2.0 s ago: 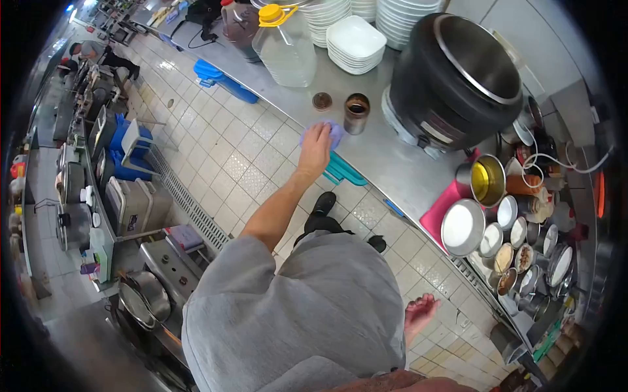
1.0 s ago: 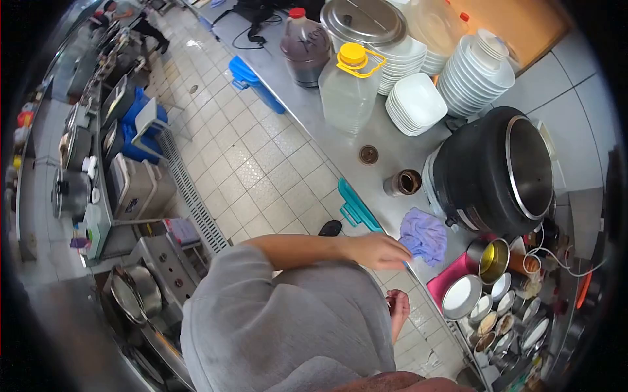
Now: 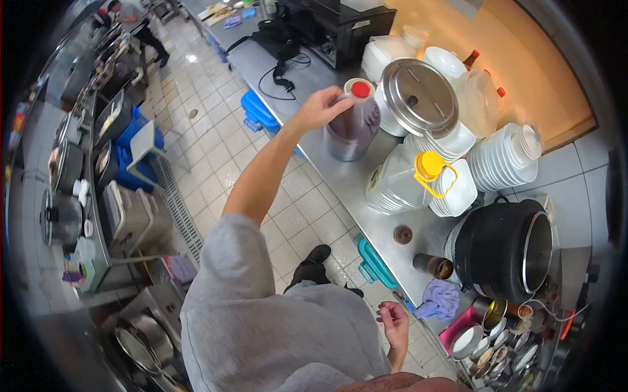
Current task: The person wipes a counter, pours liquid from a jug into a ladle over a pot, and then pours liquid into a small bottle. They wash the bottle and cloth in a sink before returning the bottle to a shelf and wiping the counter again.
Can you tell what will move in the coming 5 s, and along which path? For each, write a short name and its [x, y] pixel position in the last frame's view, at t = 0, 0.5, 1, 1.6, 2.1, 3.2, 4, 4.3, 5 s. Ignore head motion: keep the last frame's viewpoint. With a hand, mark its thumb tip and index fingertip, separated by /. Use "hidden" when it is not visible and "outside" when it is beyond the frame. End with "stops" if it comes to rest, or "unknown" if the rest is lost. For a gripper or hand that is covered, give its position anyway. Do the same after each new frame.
plastic jug of dark sauce: [352, 123] [325, 167] [342, 241] [403, 324] [400, 354] [403, 349] [415, 339] [430, 331] [439, 323]
red jug cap: [360, 89] [328, 139] [351, 235] [420, 331] [415, 358] [428, 347] [394, 260] [399, 243] [399, 241]
left hand: [349, 102]/[345, 100] [325, 166]/[327, 173] [346, 261]/[352, 258] [410, 363]/[416, 343] [405, 359]/[417, 352] [419, 353]/[422, 338] [389, 268]/[392, 257] [393, 249]/[399, 236] [291, 261]/[286, 247]
right hand: [383, 307]/[383, 305] [373, 258]/[378, 253] [343, 285]/[354, 268] [395, 344]/[404, 342] [405, 360]/[406, 359] [409, 350]/[410, 355] [426, 334]/[430, 338] [443, 318]/[448, 322] [451, 297]/[456, 301]

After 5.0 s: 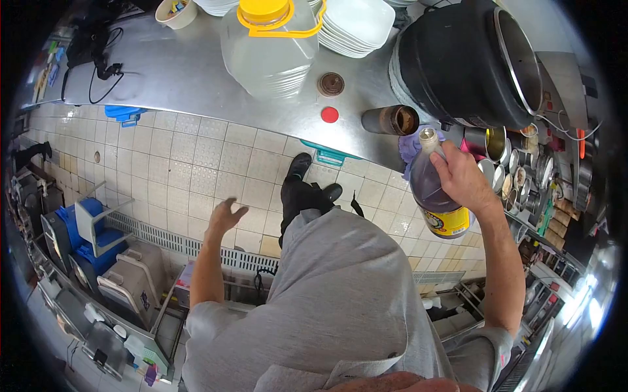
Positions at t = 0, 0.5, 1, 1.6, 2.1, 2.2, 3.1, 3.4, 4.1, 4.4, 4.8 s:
plastic jug of dark sauce: [439, 189] [440, 187] [443, 188] [448, 189] [450, 190] [450, 190] [448, 190] [447, 190] [444, 186] [443, 184] [449, 205]
left hand: [246, 208]/[233, 198] [249, 226]/[236, 220] [249, 228]/[235, 222] [252, 228]/[239, 222] [253, 226]/[238, 218] [253, 226]/[238, 218] [253, 224]/[237, 215] [252, 222]/[238, 213] [254, 222]/[239, 212] [256, 219]/[244, 211] [353, 184]/[361, 177]

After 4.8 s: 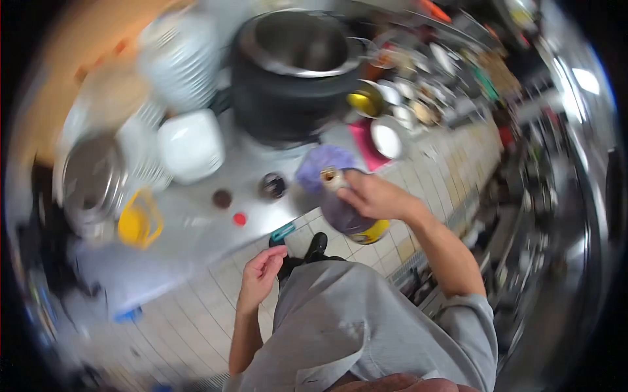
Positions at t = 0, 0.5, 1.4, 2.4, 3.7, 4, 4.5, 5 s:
plastic jug of dark sauce: [351, 211] [415, 242] [477, 240] [509, 236] [519, 243] [524, 271] [513, 307] [508, 307]
steel ladle with wooden handle: hidden [482, 291] [482, 291] [482, 291] [497, 301] [509, 320] [503, 331] [513, 327]
left hand: [281, 260]/[283, 249] [406, 244]/[405, 238] [471, 237]/[469, 230] [520, 222]/[515, 224] [525, 236]/[521, 235] [531, 267]/[528, 263] [512, 318]/[512, 312] [501, 325]/[500, 319]
right hand: [342, 195]/[349, 188] [422, 230]/[421, 234] [479, 240]/[482, 230] [469, 285]/[464, 284] [485, 296]/[482, 297] [497, 311]/[495, 313] [491, 324]/[488, 324] [502, 321]/[498, 320]

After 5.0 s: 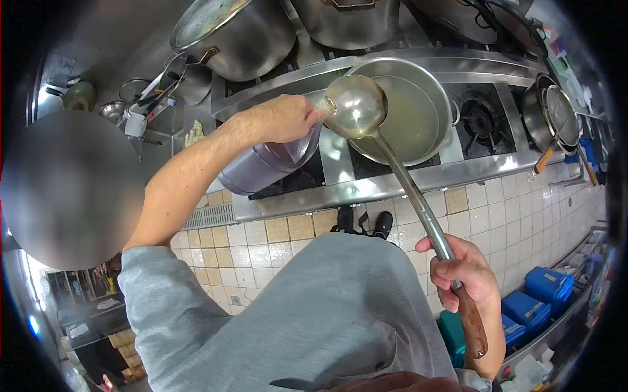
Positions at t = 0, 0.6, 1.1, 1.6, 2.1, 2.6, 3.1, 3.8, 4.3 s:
plastic jug of dark sauce: [269, 155] [268, 145] [271, 139] [273, 139] [275, 140] [276, 137] [279, 136] [284, 137] [287, 136]
steel ladle with wooden handle: [407, 186] [401, 195] [405, 191] [410, 193] [414, 198] [421, 201] [428, 204] stops
left hand: [321, 112]/[302, 122] [326, 111]/[310, 117] [330, 115]/[315, 117] [334, 117]/[320, 119] [333, 117]/[322, 120] [333, 113]/[325, 116] [343, 115]/[327, 115] [347, 120]/[329, 117] [348, 117]/[332, 116]
right hand: [440, 268]/[422, 246] [423, 267]/[408, 249] [425, 261]/[409, 245] stops

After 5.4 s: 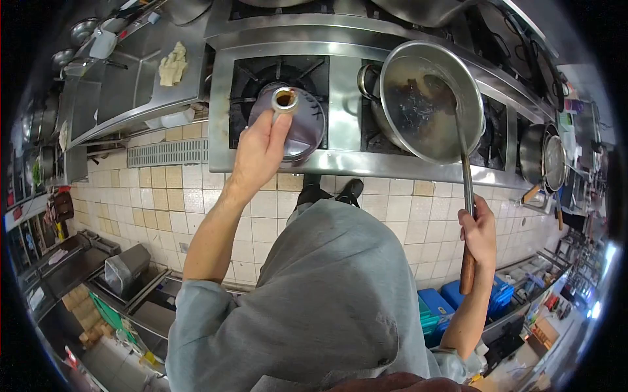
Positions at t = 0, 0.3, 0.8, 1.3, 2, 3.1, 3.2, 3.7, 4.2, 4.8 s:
plastic jug of dark sauce: [289, 122] [279, 139] [282, 142] [285, 144] [288, 145] stops
steel ladle with wooden handle: [466, 171] [465, 162] [454, 167] [435, 164] [460, 177] [443, 167] [443, 167] [440, 167] [456, 171] [456, 173]
left hand: [287, 118]/[281, 128] [278, 149]/[276, 149] [279, 165]/[279, 156] [276, 169]/[277, 159] [269, 162]/[272, 162] stops
right hand: [463, 213]/[463, 198] [463, 200]/[463, 187] [456, 200]/[450, 193] [446, 189]/[431, 184] [464, 220]/[452, 202] [448, 212]/[436, 196] [447, 211]/[435, 196] [452, 214]/[434, 195] [457, 226]/[444, 200] [450, 227]/[444, 203]

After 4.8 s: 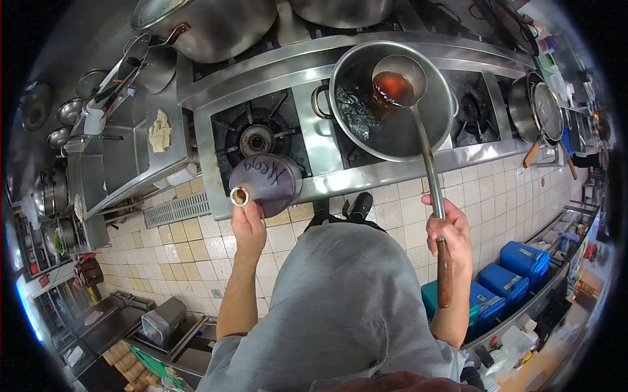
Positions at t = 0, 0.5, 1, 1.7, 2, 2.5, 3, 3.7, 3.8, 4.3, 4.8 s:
plastic jug of dark sauce: [265, 184] [265, 185] [266, 185] [270, 179] [283, 179] [281, 162] [280, 155] [280, 146] [285, 143] [297, 148] [234, 205]
steel ladle with wooden handle: [429, 165] [414, 169] [411, 176] [414, 176] [420, 181] [430, 182] [438, 186] [439, 182] [441, 181] [445, 171] [426, 168]
left hand: [249, 202]/[255, 202] [248, 202]/[256, 205] [249, 203]/[255, 202] [253, 172]/[255, 176] [292, 144]/[278, 153] [341, 117]/[310, 126] [350, 117]/[326, 120] [353, 109]/[327, 110] [356, 101]/[328, 103] [294, 101]/[274, 125] [213, 200]/[219, 202]
right hand: [435, 222]/[425, 199] [423, 229]/[415, 205] [422, 220]/[409, 205] [433, 221]/[414, 205] [420, 232]/[414, 213] [422, 234]/[420, 213] [428, 234]/[428, 214] [431, 232]/[429, 214] [434, 231]/[432, 212] [443, 197]/[441, 187] [434, 198]/[432, 198]

